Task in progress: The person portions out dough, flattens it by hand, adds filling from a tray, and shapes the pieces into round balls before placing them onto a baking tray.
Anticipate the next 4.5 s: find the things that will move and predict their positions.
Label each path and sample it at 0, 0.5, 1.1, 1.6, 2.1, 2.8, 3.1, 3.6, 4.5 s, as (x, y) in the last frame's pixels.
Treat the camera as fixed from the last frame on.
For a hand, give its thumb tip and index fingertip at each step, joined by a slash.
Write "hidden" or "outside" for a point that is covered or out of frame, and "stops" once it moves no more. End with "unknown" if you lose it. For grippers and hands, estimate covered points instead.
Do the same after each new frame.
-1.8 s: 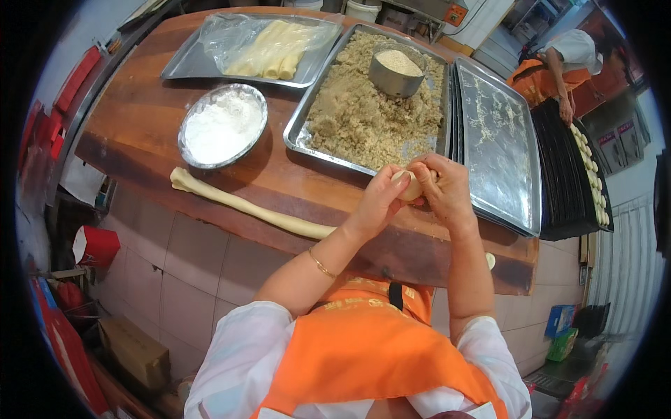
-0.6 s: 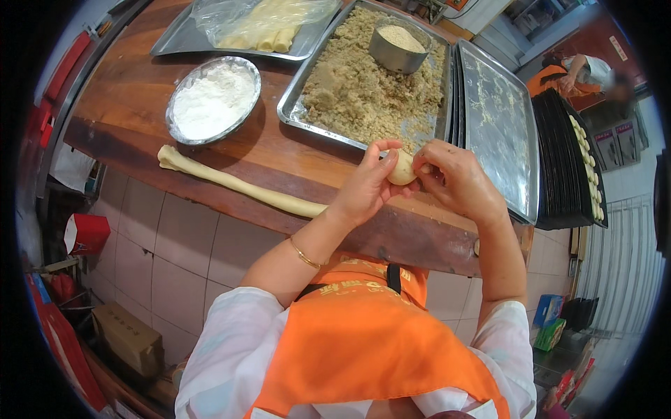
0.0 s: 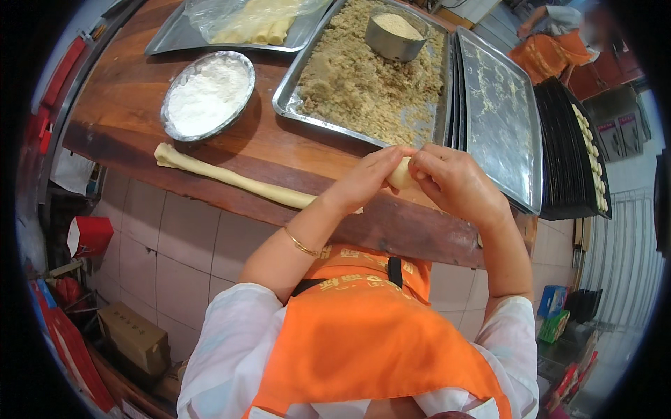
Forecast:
round filled dough ball: (401, 174) (395, 213) (389, 213) (384, 213) (391, 208) (411, 204) (413, 201) (455, 219) (473, 226)
small dough scrap: hidden (442, 196) (421, 211) stops
left hand: (397, 147)/(414, 153) (398, 224)/(410, 206) (414, 190)/(416, 171) (401, 192)/(412, 169) (388, 219)/(403, 185) (393, 173)/(412, 185) (411, 198)/(413, 189) (390, 197)/(395, 193) (320, 217)/(325, 200)
right hand: (420, 177)/(423, 172) (430, 204)/(434, 190) (450, 226)/(455, 212) (444, 228)/(446, 220) (442, 231)/(442, 224) (407, 219)/(423, 185) (409, 216)/(421, 184) (444, 227)/(462, 207) (345, 212)/(350, 194)

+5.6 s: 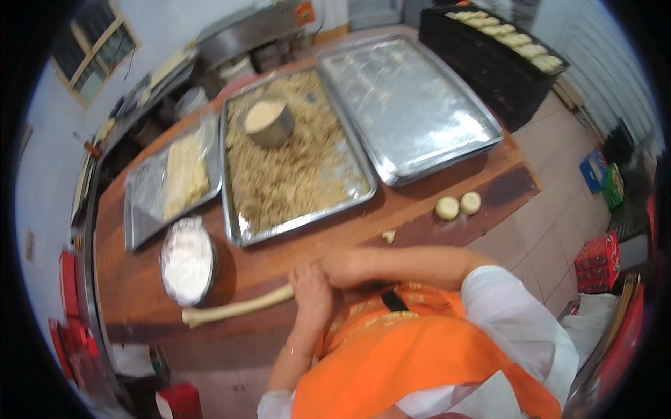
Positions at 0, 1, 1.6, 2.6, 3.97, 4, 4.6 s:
round filled dough ball: hidden (381, 222) (353, 260) (358, 268) (366, 267) (368, 267) (345, 262)
left hand: (323, 275)/(321, 269) (388, 248)/(388, 241) (350, 272)/(354, 262) (382, 238)/(378, 205) (364, 265)/(359, 258) (365, 265)/(359, 258) (344, 258)/(345, 252)
right hand: (329, 278)/(331, 276) (391, 227)/(384, 212) (389, 246)/(376, 237) (408, 236)/(397, 231) (337, 187)/(326, 171) (339, 190)/(327, 169) (308, 164)/(315, 164)

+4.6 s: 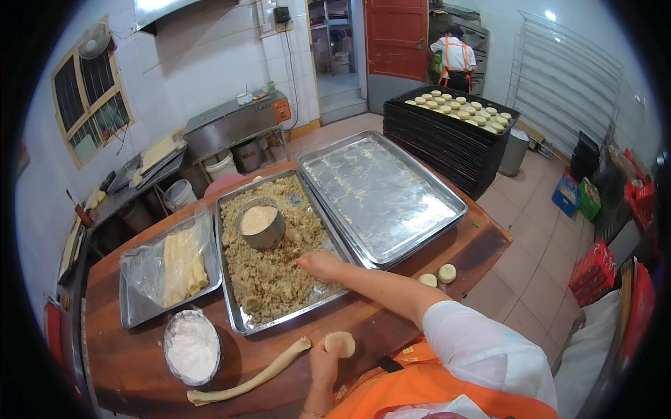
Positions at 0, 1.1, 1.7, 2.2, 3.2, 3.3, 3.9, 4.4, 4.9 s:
round filled dough ball: (340, 345) (342, 354) (336, 349) (312, 283) (295, 282) (293, 281) (294, 292) (298, 304) (308, 298)
left hand: (338, 342)/(339, 337) (356, 324)/(353, 302) (330, 347)/(326, 339) (291, 278)/(298, 269) (294, 277)/(291, 269) (289, 277)/(291, 268) (268, 288)/(279, 279) (274, 291)/(289, 289) (281, 293)/(298, 292)
right hand: (294, 266)/(300, 265) (300, 248)/(301, 264) (311, 235)/(313, 255) (307, 265)/(298, 251) (304, 286)/(296, 277) (303, 286)/(296, 277) (306, 272)/(298, 266) (306, 305)/(293, 296) (304, 306)/(291, 284)

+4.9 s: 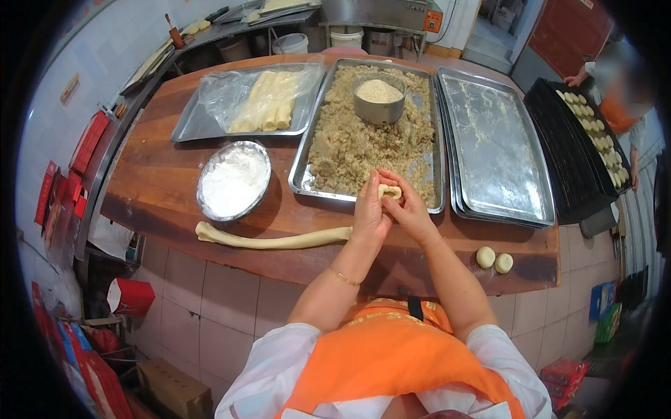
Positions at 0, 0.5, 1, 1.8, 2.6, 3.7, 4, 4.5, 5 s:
round filled dough ball: (389, 193) (386, 198) (387, 202) (389, 201) (385, 216) (400, 209) (404, 214) (412, 219) (414, 222)
left hand: (368, 171)/(384, 180) (374, 176)/(391, 181) (377, 183)/(393, 187) (373, 183)/(393, 188) (380, 193)/(389, 202) (383, 196)/(405, 192) (387, 201)/(409, 200) (392, 203)/(416, 204) (389, 206)/(416, 206)
right hand: (383, 197)/(383, 169) (384, 198)/(384, 165) (388, 199)/(383, 171) (389, 201)/(384, 174) (385, 218)/(379, 187) (388, 209)/(387, 181) (388, 215)/(387, 180) (404, 209)/(387, 205) (413, 211)/(385, 201)

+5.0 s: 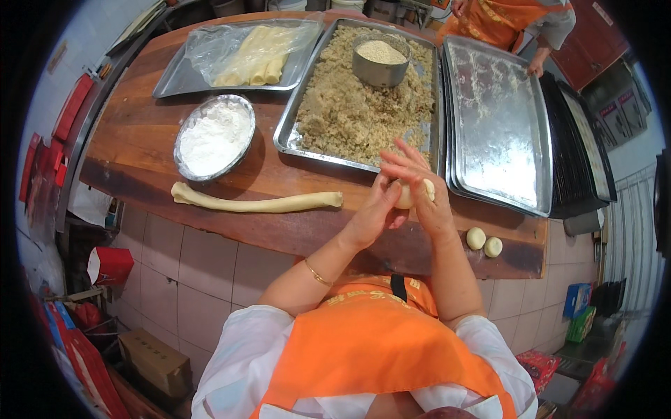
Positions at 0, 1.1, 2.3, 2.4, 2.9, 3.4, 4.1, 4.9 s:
round filled dough ball: (411, 194) (415, 192) (387, 183) (385, 187) (393, 204) (391, 221) (384, 231) (387, 231)
left hand: (386, 173)/(413, 176) (407, 184)/(417, 183) (374, 171)/(392, 168) (371, 168)/(390, 166) (388, 173)/(405, 184) (400, 237)/(404, 217) (382, 240)/(388, 219) (383, 214)/(383, 210)
right hand: (414, 181)/(382, 167) (435, 166)/(388, 178) (408, 188)/(412, 181) (408, 193)/(411, 185) (409, 207)/(411, 200) (406, 224)/(404, 218) (409, 232)/(408, 223) (412, 227)/(410, 221)

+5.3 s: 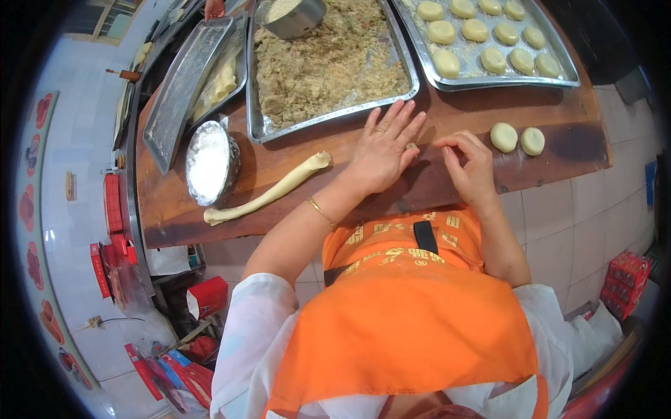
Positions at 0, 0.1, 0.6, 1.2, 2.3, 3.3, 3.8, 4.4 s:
round filled dough ball: (385, 174) (386, 175) (387, 178) (380, 170) (368, 159) (523, 130) (518, 102) (500, 108)
left hand: (414, 150)/(422, 116) (411, 150)/(422, 116) (408, 151)/(420, 118) (341, 148)/(356, 125) (361, 150)/(372, 141) (384, 165)/(389, 153) (332, 168)/(326, 151) (310, 186)/(302, 172)
right hand: (448, 147)/(440, 141) (449, 149)/(442, 144) (452, 152)/(446, 148) (435, 158)/(428, 153) (432, 162)/(425, 154) (508, 144)/(527, 116) (524, 113)/(532, 95) (316, 175)/(305, 159)

